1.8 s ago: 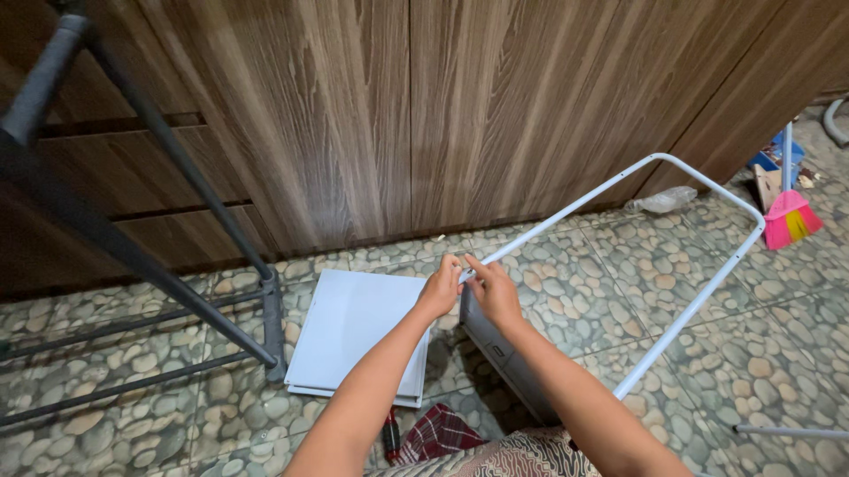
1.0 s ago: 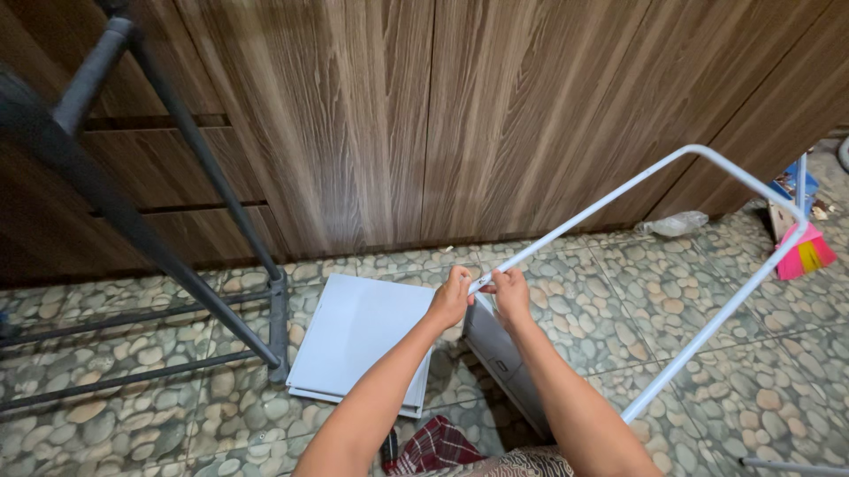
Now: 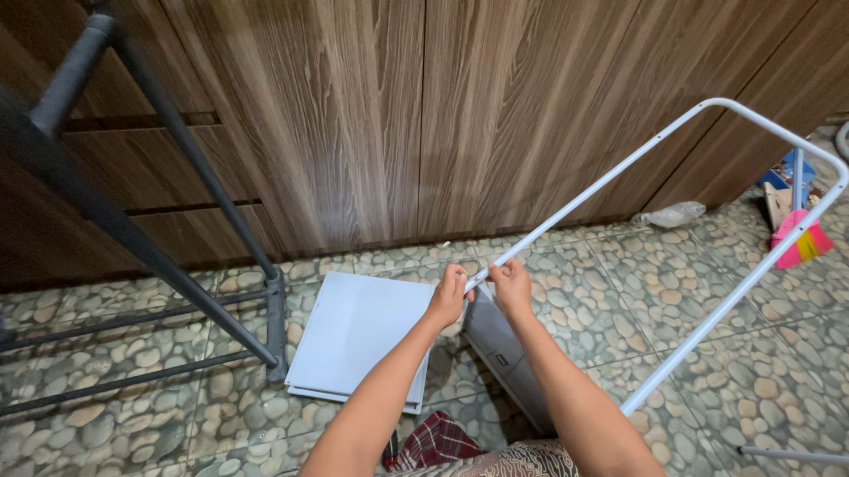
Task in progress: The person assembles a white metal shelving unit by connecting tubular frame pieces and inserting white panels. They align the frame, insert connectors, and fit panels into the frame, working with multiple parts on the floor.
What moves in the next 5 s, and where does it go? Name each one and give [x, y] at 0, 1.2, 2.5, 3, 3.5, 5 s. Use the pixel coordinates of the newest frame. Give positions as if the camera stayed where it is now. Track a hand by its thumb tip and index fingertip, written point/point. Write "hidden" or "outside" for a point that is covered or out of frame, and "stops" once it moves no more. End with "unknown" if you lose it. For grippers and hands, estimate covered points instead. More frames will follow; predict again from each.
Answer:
white tubular frame with attached shelf: [696, 337] [680, 353] [677, 373] [671, 375] [664, 381] [624, 393]
left hand: [464, 276]/[464, 274] [465, 276]/[463, 274] [463, 263]/[463, 262] [460, 263]/[459, 261] [409, 268]/[407, 268] [262, 415]/[262, 419]
right hand: [492, 263]/[495, 263] [597, 398]/[598, 388] [567, 398]/[600, 364] [541, 423]/[552, 424] [542, 422]/[549, 422] [550, 419]/[558, 420]

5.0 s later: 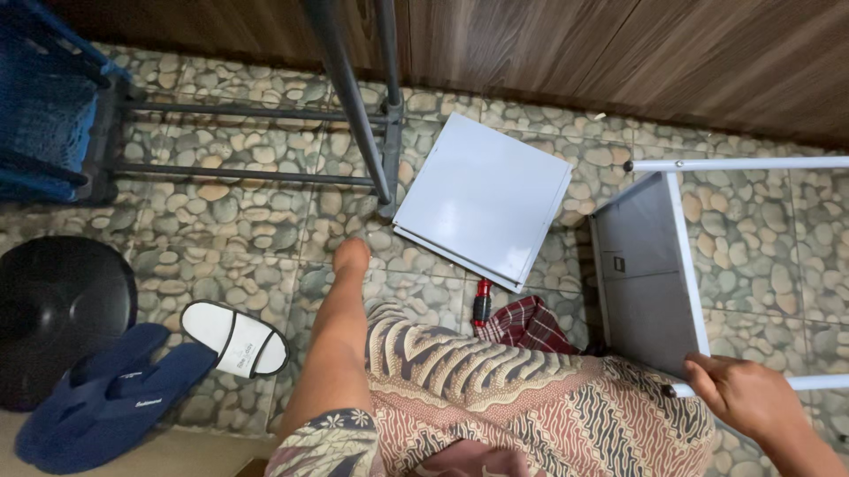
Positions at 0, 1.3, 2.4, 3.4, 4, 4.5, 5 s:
white tubular frame with attached shelf: [816, 383] outside outside outside outside outside outside
white square shelf panel: [484, 197] [490, 194] [515, 200] [604, 215] outside [798, 265] [736, 268]
left hand: [364, 246]/[362, 249] [441, 217]/[436, 230] [524, 192]/[518, 189] [580, 197]/[583, 166] outside [820, 259]/[823, 245] [765, 260]/[758, 245]
right hand: [692, 368]/[693, 368] [679, 377]/[677, 373] [678, 377]/[673, 371] [680, 373]/[675, 372] [669, 373]/[671, 376] stops

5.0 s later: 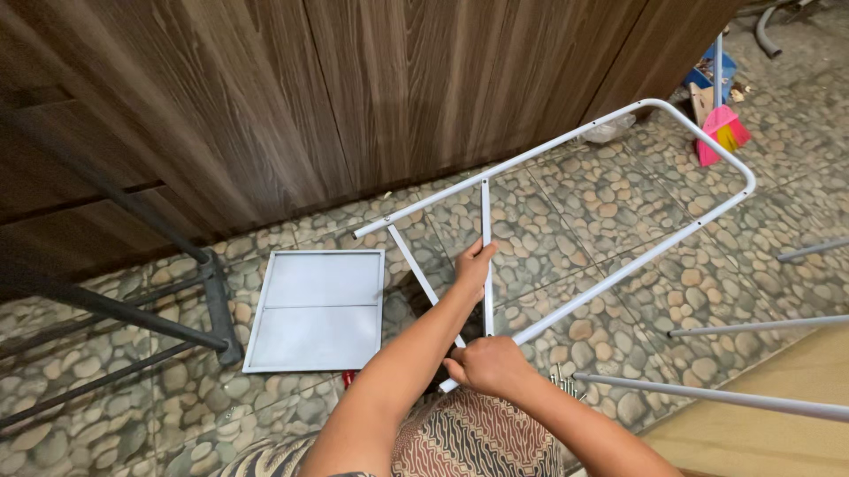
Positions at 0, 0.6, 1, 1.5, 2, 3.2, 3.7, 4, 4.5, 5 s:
white tubular frame with attached shelf: [577, 302] [574, 297] [577, 298] [577, 298] [577, 298] [565, 310] [540, 321] [525, 334] [478, 355] [379, 379]
white square shelf panel: [487, 260] [486, 257] [484, 259] [490, 261] [491, 259] [481, 261] [467, 263] [455, 264] [424, 277] [345, 290]
left hand: [496, 246]/[492, 238] [494, 244]/[491, 238] [492, 242]/[490, 237] [493, 246]/[491, 236] [494, 247]/[493, 238] [427, 301]/[415, 279] [391, 301]/[381, 273] [370, 308]/[355, 273] [317, 332]/[305, 298] [220, 358]/[212, 329]
right hand: [449, 366]/[464, 367] [456, 356]/[458, 343] [568, 314]/[591, 305] [518, 304]/[523, 275] [488, 314]/[500, 266] [481, 312]/[478, 292] [471, 316]/[458, 300] [467, 319]/[453, 297] [435, 327]/[420, 301] [355, 345]/[338, 326]

